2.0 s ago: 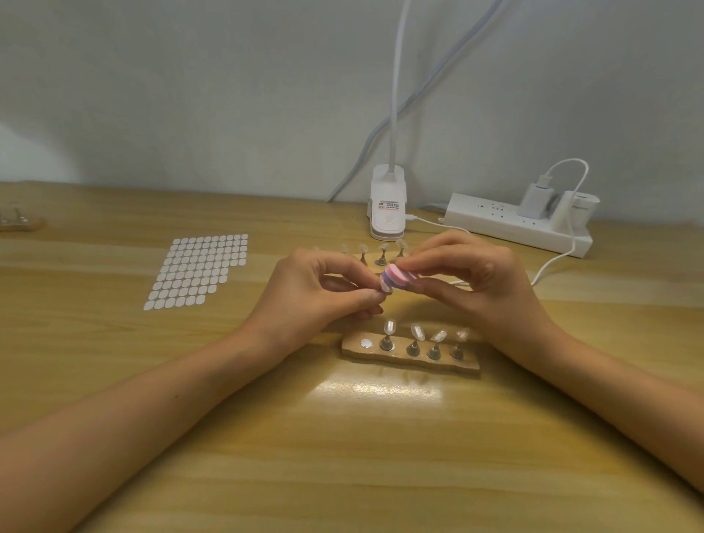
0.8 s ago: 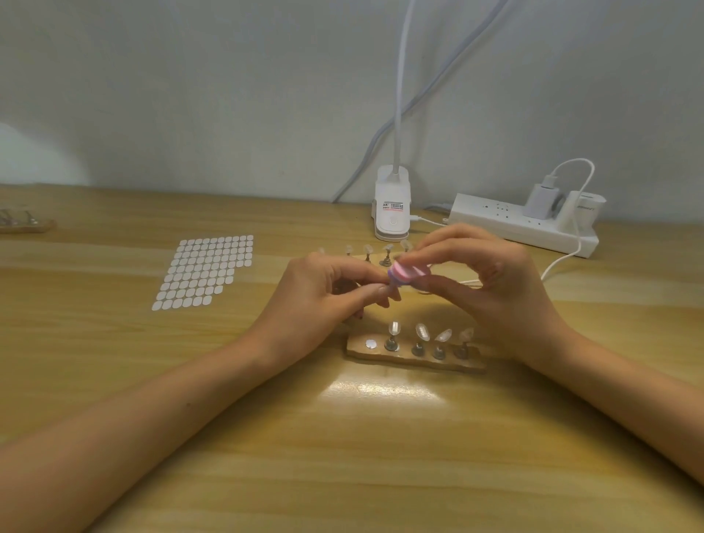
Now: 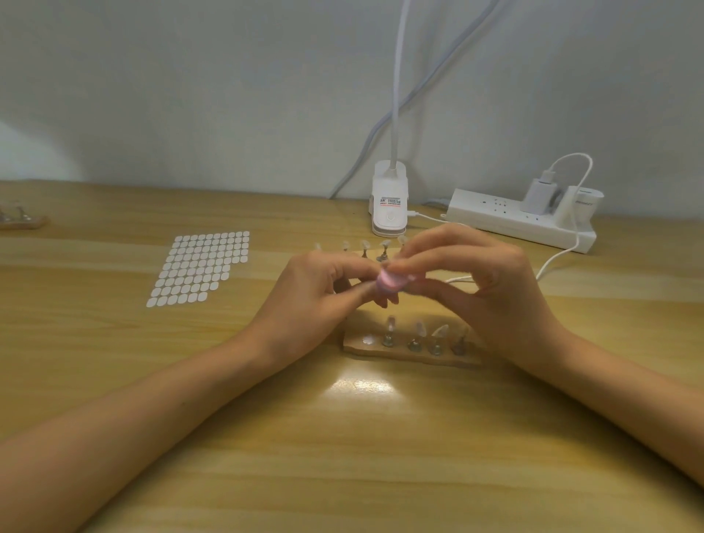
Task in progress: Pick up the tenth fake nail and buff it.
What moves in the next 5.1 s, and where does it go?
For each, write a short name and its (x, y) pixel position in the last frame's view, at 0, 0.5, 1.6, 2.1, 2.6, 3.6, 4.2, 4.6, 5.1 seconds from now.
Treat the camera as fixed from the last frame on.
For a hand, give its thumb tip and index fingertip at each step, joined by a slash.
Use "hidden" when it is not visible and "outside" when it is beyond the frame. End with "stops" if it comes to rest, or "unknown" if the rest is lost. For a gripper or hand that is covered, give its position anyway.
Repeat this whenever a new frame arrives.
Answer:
pink and purple nail buffer: (394, 280) (391, 289) (402, 275) (404, 265) (409, 269) (395, 282) (406, 264) (400, 273) (424, 254)
wide fake nail on metal stand: hidden hidden hidden (395, 281) (393, 278) hidden (399, 281) (394, 273) (388, 263)
left hand: (399, 279)/(403, 286) (397, 282)/(406, 289) (393, 287)/(398, 298) (395, 280)/(400, 294) (385, 285)/(397, 293) (399, 276)/(403, 286) (394, 283)/(402, 285) (395, 283)/(403, 287) (384, 266)/(392, 275)
right hand: (403, 281)/(392, 258) (403, 285)/(389, 260) (410, 279)/(398, 255) (413, 272)/(401, 249) (411, 273)/(402, 251) (407, 279)/(394, 257) (413, 271)/(399, 247) (407, 279)/(392, 257) (431, 262)/(421, 240)

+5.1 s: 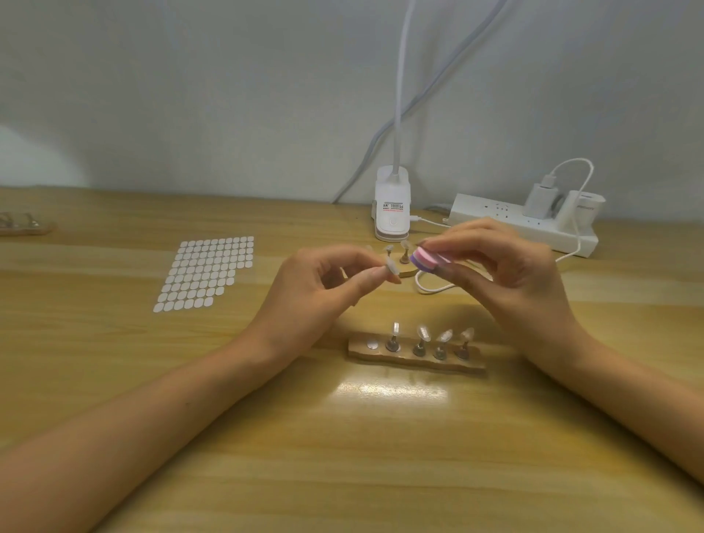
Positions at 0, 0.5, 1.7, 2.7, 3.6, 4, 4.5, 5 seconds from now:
pink and purple nail buffer: (428, 259) (419, 264) (415, 271) (407, 278) (410, 266) (400, 278) stops
wide fake nail on metal stand: (392, 268) (392, 275) (396, 284) hidden (399, 281) hidden hidden hidden
left hand: (388, 272)/(396, 280) (391, 288)/(392, 283) (395, 294)/(392, 294) (392, 289)/(397, 287) (393, 286)/(393, 292) stops
right hand: (434, 268)/(424, 246) (423, 271)/(414, 249) (418, 278)/(411, 258) (411, 282)/(399, 258) (415, 273)/(402, 254) (414, 276)/(399, 255) (408, 281)/(392, 261) (408, 280)/(393, 260)

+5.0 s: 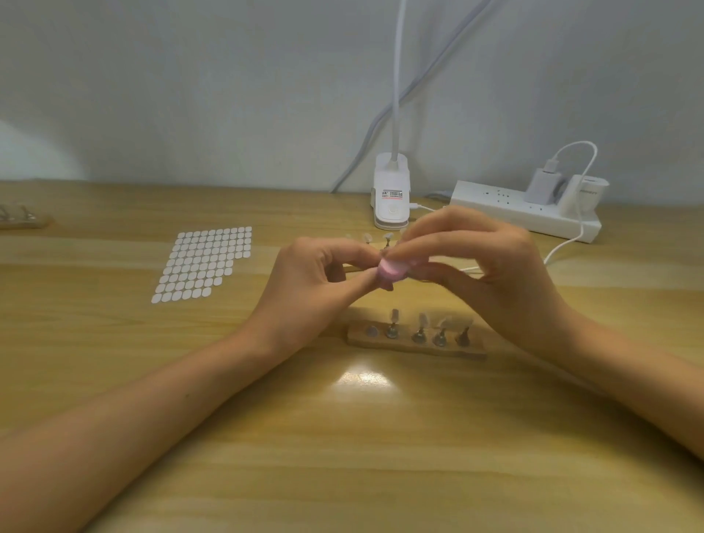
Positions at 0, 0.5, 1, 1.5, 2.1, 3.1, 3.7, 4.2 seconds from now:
pink and purple nail buffer: (396, 268) (395, 274) (393, 281) (404, 267) (402, 260) (420, 249) (405, 273) (410, 269)
left hand: (396, 271)/(394, 278) (395, 271)/(399, 275) (395, 273)/(398, 274) (394, 273)/(397, 281) (390, 268)/(393, 278) (393, 263)/(396, 270) (392, 263)/(397, 265) (394, 263)/(400, 264)
right hand: (407, 266)/(391, 246) (402, 271)/(388, 254) (398, 278)/(387, 260) (406, 270)/(393, 249) (405, 267)/(396, 244) (417, 256)/(408, 232) (403, 277)/(394, 251) (411, 272)/(401, 248)

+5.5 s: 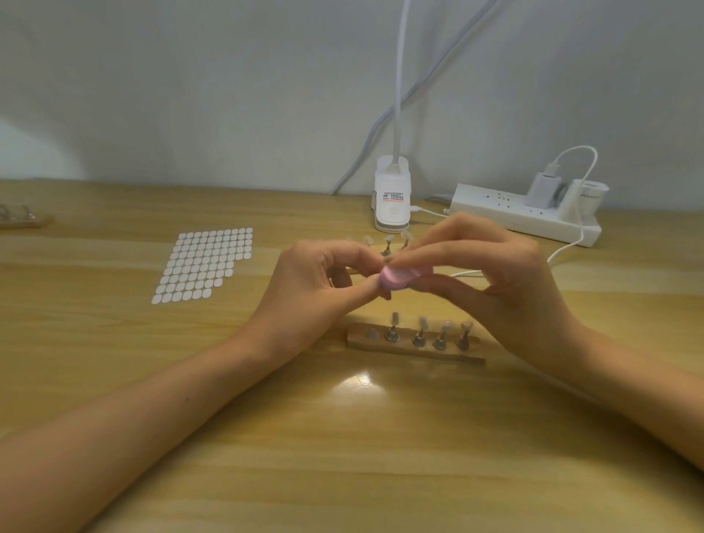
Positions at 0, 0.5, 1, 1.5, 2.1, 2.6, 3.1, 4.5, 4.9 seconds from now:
pink and purple nail buffer: (403, 276) (406, 271) (413, 258) (415, 255) (415, 262) (411, 261) (412, 263) (420, 253) (416, 256)
wide fake nail on metal stand: hidden hidden (400, 273) (402, 274) (402, 278) (399, 278) hidden (386, 261) (389, 265)
left hand: (393, 279)/(394, 286) (392, 274)/(394, 281) (395, 276)/(394, 281) (395, 280)/(397, 282) (399, 285)/(400, 284) (395, 275)/(401, 282) (393, 272)/(399, 279) (390, 269)/(388, 261) (395, 280)/(390, 269)
right hand: (407, 278)/(395, 250) (407, 278)/(394, 251) (417, 265)/(405, 237) (421, 261)/(410, 234) (420, 266)/(407, 241) (416, 267)/(404, 239) (417, 268)/(403, 241) (424, 258)/(413, 228) (422, 265)/(411, 235)

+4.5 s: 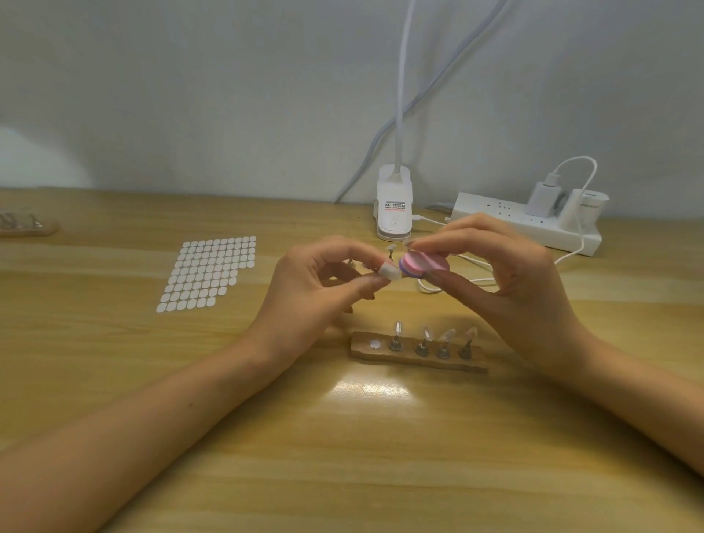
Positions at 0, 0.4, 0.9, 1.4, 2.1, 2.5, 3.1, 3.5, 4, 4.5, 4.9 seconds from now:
pink and purple nail buffer: (422, 264) (419, 267) (406, 279) (410, 276) (394, 301) (409, 282) (397, 301) (402, 295) (400, 295) (428, 267) (430, 277)
wide fake nail on metal stand: (389, 271) (392, 275) hidden hidden hidden hidden hidden hidden hidden (395, 288) (372, 324)
left hand: (393, 279)/(391, 271) (398, 290)/(393, 279) (403, 298)/(388, 293) (400, 294)/(387, 295) (405, 297)/(389, 297) (407, 299)/(392, 298) (400, 301)/(392, 296) (406, 298)/(392, 298) (412, 299)/(392, 299) (410, 302)/(397, 298) (391, 339)/(385, 326)
right hand: (426, 268)/(416, 239) (425, 275)/(414, 246) (412, 284)/(401, 259) (411, 283)/(401, 262) (403, 299)/(390, 277) (413, 287)/(401, 262) (406, 297)/(392, 278) (410, 294)/(397, 272) (408, 293)/(394, 273) (433, 272)/(425, 255) (436, 280)/(425, 266)

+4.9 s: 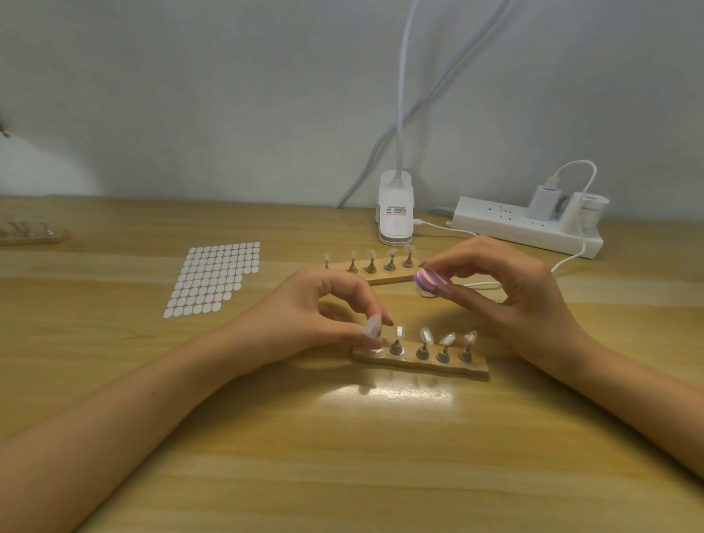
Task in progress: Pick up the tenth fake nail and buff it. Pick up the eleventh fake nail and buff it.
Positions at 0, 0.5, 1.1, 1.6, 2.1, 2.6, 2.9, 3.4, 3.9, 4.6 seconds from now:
pink and purple nail buffer: (430, 281) (428, 285) (428, 286) (428, 284) (429, 282) (429, 283) (427, 279) (403, 287) (399, 297) (401, 301)
wide fake nail on metal stand: (373, 329) (376, 334) (373, 333) (358, 346) stops
narrow fake nail on metal stand: (398, 337) (398, 337) (398, 337) (377, 322) (380, 341) (384, 369) (397, 292) hidden hidden hidden
wooden nail holder base: (420, 359) (420, 359) (420, 359) (397, 345) (402, 358) stops
left hand: (392, 342)/(385, 330) (392, 357)/(386, 341) (385, 355)/(381, 340) (384, 340)/(381, 329) (385, 349)/(381, 344) (388, 364)/(385, 363) (403, 304)/(398, 299) (397, 299)/(400, 297) (396, 301)/(396, 309) (397, 303)/(396, 307)
right hand: (436, 285)/(425, 270) (434, 291)/(422, 272) (434, 290)/(422, 274) (436, 287)/(424, 271) (435, 285)/(422, 265) (436, 288)/(421, 265) (435, 286)/(420, 263) (411, 289)/(397, 272) (409, 295)/(392, 277) (408, 298)/(394, 281)

